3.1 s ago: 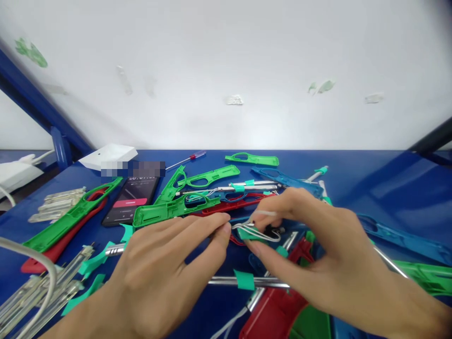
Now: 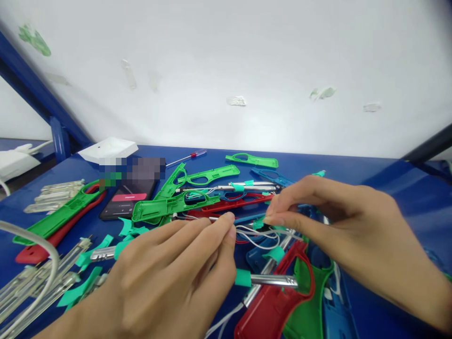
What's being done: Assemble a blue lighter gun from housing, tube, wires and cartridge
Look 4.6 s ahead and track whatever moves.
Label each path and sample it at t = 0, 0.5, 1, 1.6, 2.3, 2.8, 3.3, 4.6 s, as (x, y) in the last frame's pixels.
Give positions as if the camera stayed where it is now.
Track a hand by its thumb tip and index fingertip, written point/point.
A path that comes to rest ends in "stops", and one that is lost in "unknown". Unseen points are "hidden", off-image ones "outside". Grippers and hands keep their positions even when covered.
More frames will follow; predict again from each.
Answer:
metal lighter tube with white wires: hidden hidden (184, 238) (185, 238) (187, 238) (188, 238) (187, 239) (193, 234)
strip of green tape: (261, 223) (260, 222) (322, 171) (303, 176) (301, 190) (304, 202) (294, 203) (292, 199)
right hand: (265, 206)/(275, 219) (272, 209)/(273, 226) (317, 160)/(322, 162) (306, 175)/(291, 155) (301, 189)/(292, 178) (288, 200)/(297, 200) (277, 191)/(297, 207) (285, 207)/(304, 200)

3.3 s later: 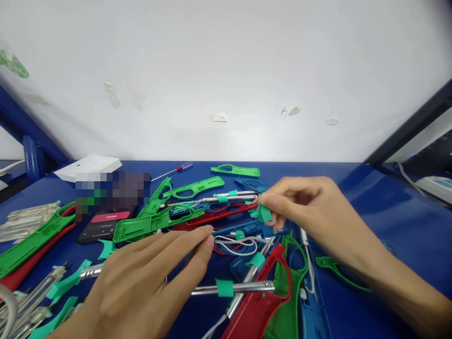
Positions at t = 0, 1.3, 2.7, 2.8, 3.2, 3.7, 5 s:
metal lighter tube with white wires: (169, 256) (176, 250) (180, 243) (182, 242) (180, 246) (179, 245) (178, 244)
strip of green tape: (262, 214) (261, 210) (278, 219) (279, 216) hidden hidden (246, 208)
left hand: (176, 263)/(212, 248) (186, 255)/(211, 247) (198, 240)/(209, 241) (200, 241)/(210, 242) (203, 240)/(212, 242) (200, 238)/(210, 240) (198, 237)/(206, 238)
right hand: (247, 204)/(266, 216) (255, 218)/(272, 210) (245, 217)/(252, 229) (247, 215)/(248, 223) (261, 196)/(244, 197) (249, 202)/(244, 193) (247, 210)/(239, 202)

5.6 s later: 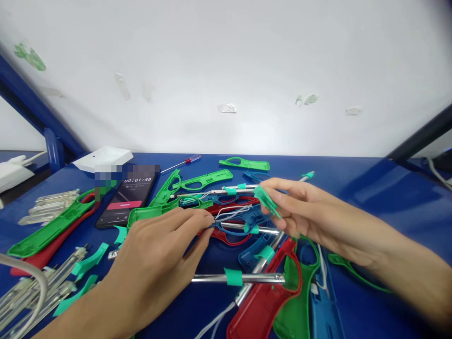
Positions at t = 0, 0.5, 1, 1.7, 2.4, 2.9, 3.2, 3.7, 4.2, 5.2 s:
strip of green tape: (266, 201) (261, 197) (268, 202) (271, 223) (271, 217) (265, 215) (260, 217) (260, 207) (255, 215) (245, 215)
right hand: (265, 193)/(259, 198) (263, 208)/(252, 196) (267, 197)/(253, 210) (269, 214)/(253, 217) (266, 205)/(245, 207) (263, 202)/(249, 206) (263, 206)/(249, 211) (261, 216)/(259, 209) (252, 222)/(250, 217) (247, 219)/(245, 219)

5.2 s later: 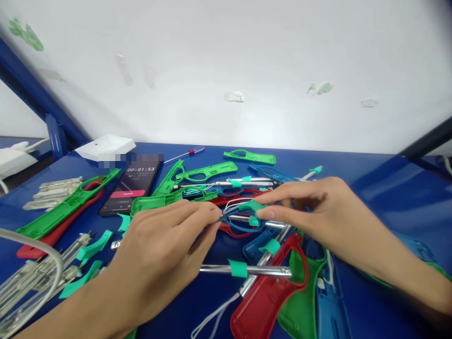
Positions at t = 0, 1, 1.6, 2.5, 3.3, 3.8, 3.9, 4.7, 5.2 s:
strip of green tape: (251, 207) (254, 216) (254, 216) (254, 216) (254, 216) (254, 216) (254, 216) (251, 212) (256, 208)
right hand: (253, 211)/(251, 211) (262, 191)/(252, 187) (268, 195)/(262, 203) (255, 211)/(259, 195) (262, 197)/(256, 203) (265, 200)/(258, 202) (262, 202)/(257, 202) (251, 219)/(257, 210) (263, 215)/(265, 212)

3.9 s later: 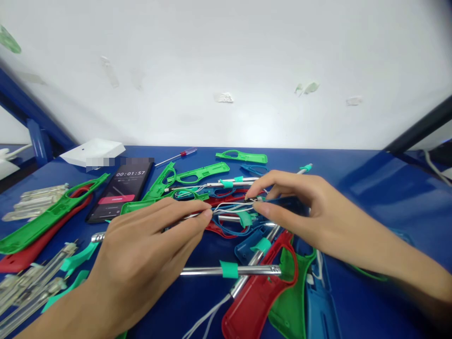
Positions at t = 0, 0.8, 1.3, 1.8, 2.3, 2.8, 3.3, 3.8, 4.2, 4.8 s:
strip of green tape: (243, 218) (240, 213) (244, 209) (266, 197) (271, 195) (264, 203) (250, 205) (253, 213) (248, 214) (243, 219)
left hand: (199, 218)/(210, 221) (199, 214)/(208, 220) (200, 214)/(208, 218) (198, 217)/(207, 221) (200, 216)/(209, 220) (197, 215)/(205, 219) (198, 214)/(205, 219) (200, 215)/(209, 219) (201, 222)/(211, 223) (205, 226)/(215, 227)
right hand: (250, 203)/(246, 203) (241, 219)/(247, 210) (251, 215)/(253, 212) (256, 180)/(285, 222) (262, 195)/(272, 211) (253, 192)/(272, 227) (247, 198)/(255, 207) (246, 207)/(276, 227) (243, 202)/(268, 227) (240, 206)/(260, 225)

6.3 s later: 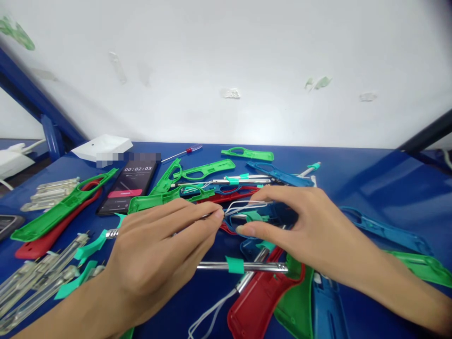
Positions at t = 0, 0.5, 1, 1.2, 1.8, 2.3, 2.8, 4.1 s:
right hand: (232, 224)/(248, 217) (247, 210)/(244, 206) (248, 205)/(245, 205) (252, 198)/(250, 205) (260, 192)/(260, 202) (262, 195)/(263, 207) (259, 199)/(260, 207) (260, 196)/(266, 199)

